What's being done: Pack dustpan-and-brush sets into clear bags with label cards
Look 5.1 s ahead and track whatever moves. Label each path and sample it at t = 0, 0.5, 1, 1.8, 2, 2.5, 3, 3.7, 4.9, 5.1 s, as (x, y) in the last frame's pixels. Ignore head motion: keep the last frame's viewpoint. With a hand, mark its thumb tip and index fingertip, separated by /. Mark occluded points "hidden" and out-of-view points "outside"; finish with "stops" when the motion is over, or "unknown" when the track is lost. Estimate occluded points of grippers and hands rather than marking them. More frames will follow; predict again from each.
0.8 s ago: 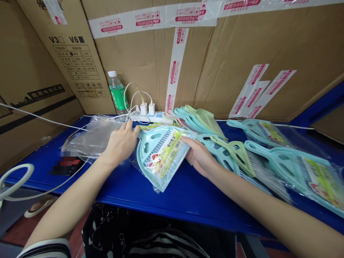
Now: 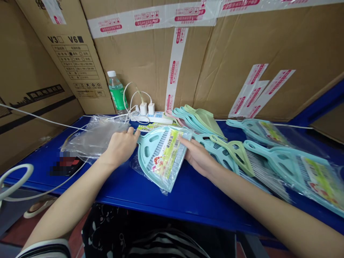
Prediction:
left hand: (132, 141)/(135, 136) (131, 142)/(133, 139) (131, 144)/(133, 141) (135, 147)/(134, 142) (136, 148)/(134, 142) stops
right hand: (174, 137)/(172, 134) (172, 146)/(171, 140) (170, 146)/(170, 138) (173, 145)/(174, 129) (172, 142)/(179, 123) (172, 140)/(183, 118) (173, 141)/(181, 119) (172, 143)/(179, 120) stops

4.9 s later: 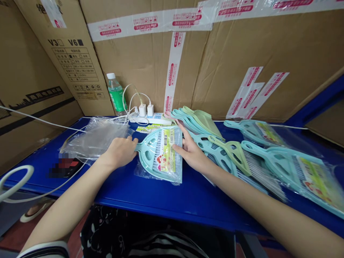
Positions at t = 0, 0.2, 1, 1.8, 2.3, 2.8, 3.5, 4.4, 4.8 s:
right hand: (170, 144)/(178, 119) (170, 145)/(178, 119) (171, 145)/(163, 132) (173, 150)/(167, 132) (172, 151)/(164, 137) (168, 153)/(165, 138) (167, 154)/(162, 144) (165, 157)/(158, 150) (165, 157)/(159, 150)

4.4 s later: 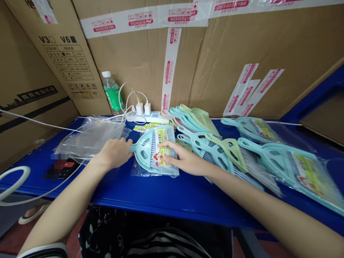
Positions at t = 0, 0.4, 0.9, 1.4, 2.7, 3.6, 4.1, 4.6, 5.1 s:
bagged teal dustpan-and-brush set: (154, 150) (154, 150) (154, 150) (154, 150) (155, 141) (163, 145) stops
left hand: (131, 152)/(130, 146) (131, 152)/(128, 147) (131, 152)/(127, 147) (131, 151)/(127, 147) (134, 148)/(129, 144) (141, 151)/(135, 146) stops
right hand: (162, 156)/(156, 149) (162, 156)/(156, 149) (162, 156)/(156, 149) (162, 156)/(156, 149) (166, 149)/(160, 137) (174, 169)/(166, 144) (175, 166)/(164, 147) (175, 167)/(162, 153) (175, 165)/(162, 153)

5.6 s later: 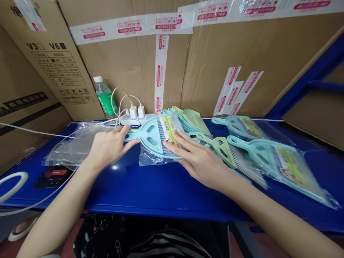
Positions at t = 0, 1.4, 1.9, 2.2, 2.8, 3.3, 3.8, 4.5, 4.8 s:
bagged teal dustpan-and-brush set: (161, 135) hidden (249, 122) stops
left hand: (137, 139)/(126, 131) (143, 145)/(133, 143) (142, 146)/(133, 144) (142, 146)/(133, 144) (143, 147)/(134, 146) (142, 149)/(135, 146) (141, 150)/(135, 146) (139, 152)/(134, 149) (138, 154)/(135, 149)

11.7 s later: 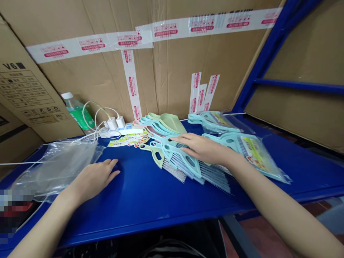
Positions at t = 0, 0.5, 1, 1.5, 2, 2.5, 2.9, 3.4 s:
light green hand brush: (206, 163) (206, 163) (206, 163) (206, 163) (202, 152) (196, 150) (191, 151) (188, 157)
light green dustpan: (171, 122) (171, 122) (171, 122) (171, 122) (171, 122) (171, 122) (172, 122) (166, 115)
left hand: (116, 171)/(117, 162) (116, 170)/(117, 163) (116, 170)/(117, 164) (116, 170)/(117, 163) (116, 170)/(117, 164) (137, 149)/(140, 146) (167, 128)/(166, 131) (161, 124)/(158, 127)
right hand: (181, 147)/(167, 141) (186, 144)/(168, 142) (189, 145)/(172, 142) (191, 139)/(179, 130) (191, 144)/(190, 144) (185, 139)/(189, 141) (178, 142)/(183, 142) (170, 155)/(166, 150)

